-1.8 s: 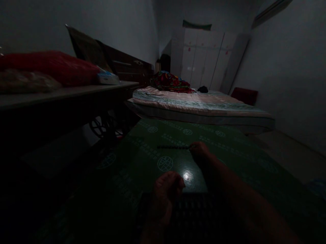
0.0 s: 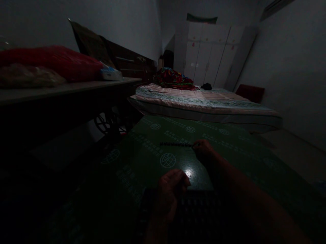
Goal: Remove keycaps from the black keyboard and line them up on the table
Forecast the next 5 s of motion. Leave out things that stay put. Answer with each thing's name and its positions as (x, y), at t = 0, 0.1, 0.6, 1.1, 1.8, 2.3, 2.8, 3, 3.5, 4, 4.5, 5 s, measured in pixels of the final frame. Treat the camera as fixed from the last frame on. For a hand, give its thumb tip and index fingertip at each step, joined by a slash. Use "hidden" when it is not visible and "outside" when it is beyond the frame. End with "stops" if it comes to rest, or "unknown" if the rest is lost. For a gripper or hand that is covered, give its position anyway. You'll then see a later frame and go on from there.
thin wire keycap puller: hidden hidden hidden hidden hidden hidden hidden hidden hidden (228, 183) (227, 186) (223, 179)
left hand: (184, 171)/(184, 178) (184, 171)/(184, 179) (185, 171)/(185, 179) (185, 171)/(186, 178) (184, 172)/(185, 178) (185, 172)/(186, 178) (185, 172)/(186, 179) (185, 173)/(186, 180) (194, 174)/(193, 180) (215, 188)/(212, 190) (219, 195)/(219, 191) (217, 195)/(220, 194)

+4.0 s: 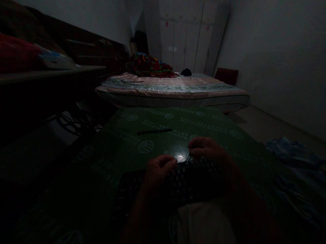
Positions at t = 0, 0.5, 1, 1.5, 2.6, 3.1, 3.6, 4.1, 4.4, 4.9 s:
thin wire keycap puller: (189, 155) (189, 158) (187, 153) (189, 147) (186, 149) (187, 146) (189, 145) stops
left hand: (177, 161)/(176, 163) (183, 166)/(184, 163) (182, 167)/(186, 165) (181, 167)/(184, 166) (180, 165)/(183, 166) (183, 165)/(185, 161) (184, 165)/(186, 168) stops
right hand: (191, 153)/(190, 149) (190, 156)/(189, 157) (186, 157)/(186, 159) (186, 158)/(186, 160) (185, 159)/(184, 161) (184, 158)/(185, 161) (186, 160)/(185, 162) (184, 158)/(186, 160) stops

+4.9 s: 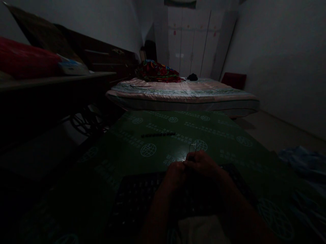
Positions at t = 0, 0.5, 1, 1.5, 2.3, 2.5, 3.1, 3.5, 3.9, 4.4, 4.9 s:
black keycap: hidden hidden (187, 161) (180, 158) (177, 154) (177, 146) (178, 135) stops
thin wire keycap puller: (193, 149) (192, 154) (193, 158) (205, 145) hidden hidden hidden hidden hidden hidden hidden
left hand: (185, 171)/(189, 175) (186, 171)/(190, 174) (189, 167)/(194, 166) (183, 158)/(182, 158) (176, 155)/(173, 158) (173, 151)/(172, 154) (163, 148)/(164, 153) (163, 148)/(164, 153) (164, 149)/(165, 153) (164, 149)/(165, 153) (164, 147)/(163, 149)
right hand: (185, 163)/(187, 167) (185, 162)/(188, 167) (188, 158)/(190, 161) (191, 148)/(191, 152) (178, 158)/(176, 155) (177, 149)/(176, 147) (180, 137)/(178, 137) (179, 136)/(177, 136) (179, 136)/(177, 136) (178, 136)/(177, 135) (191, 121)/(191, 126)

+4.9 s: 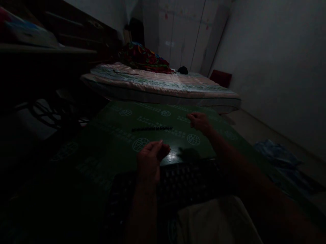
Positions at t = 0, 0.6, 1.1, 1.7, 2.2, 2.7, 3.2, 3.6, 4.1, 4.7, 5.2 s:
beige folded cloth: (216, 222) (216, 222) (216, 222) outside outside outside outside outside outside (210, 233) (210, 233)
left hand: (164, 143)/(162, 145) (181, 141)/(179, 145) (218, 218)/(218, 216) outside outside outside outside outside outside/(219, 238) (202, 196)/(200, 181) (185, 158)/(185, 155)
right hand: (188, 117)/(187, 122) (270, 171)/(247, 179) (291, 209)/(268, 217) (276, 220)/(251, 225) (252, 223)/(238, 207) outside outside outside (312, 241)/outside (226, 151)/(221, 153) (195, 154)/(194, 156)

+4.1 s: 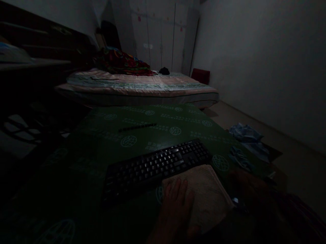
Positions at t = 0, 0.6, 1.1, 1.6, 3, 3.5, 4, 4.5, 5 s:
thin wire keycap puller: hidden hidden (170, 142) (169, 143) hidden (174, 135) stops
beige folded cloth: (199, 197) (176, 180) stops
left hand: (190, 230)/(193, 194) (172, 162)/(172, 154) (164, 144)/(165, 142) (165, 149)/(167, 147) (171, 149)/(173, 150) (170, 150)/(173, 152) stops
right hand: (235, 171)/(230, 182) (184, 129)/(183, 132) (170, 138)/(170, 141) (169, 140)/(169, 143) (172, 142)/(170, 144) (171, 143)/(170, 145) stops

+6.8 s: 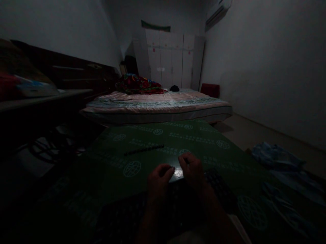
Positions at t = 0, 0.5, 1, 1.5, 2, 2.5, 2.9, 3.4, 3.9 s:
black keycap: (173, 169) (172, 170) (175, 170) (174, 147) (168, 149) stops
left hand: (174, 168)/(172, 169) (170, 169)/(168, 169) (171, 171)/(168, 171) (170, 172)/(171, 176) (156, 167)/(156, 170) (168, 177)/(168, 182) (170, 179)/(170, 184) stops
right hand: (180, 159)/(178, 162) (172, 174)/(167, 170) (172, 175)/(171, 172) (174, 148)/(175, 147) (170, 151)/(168, 150) (168, 149)/(166, 149) stops

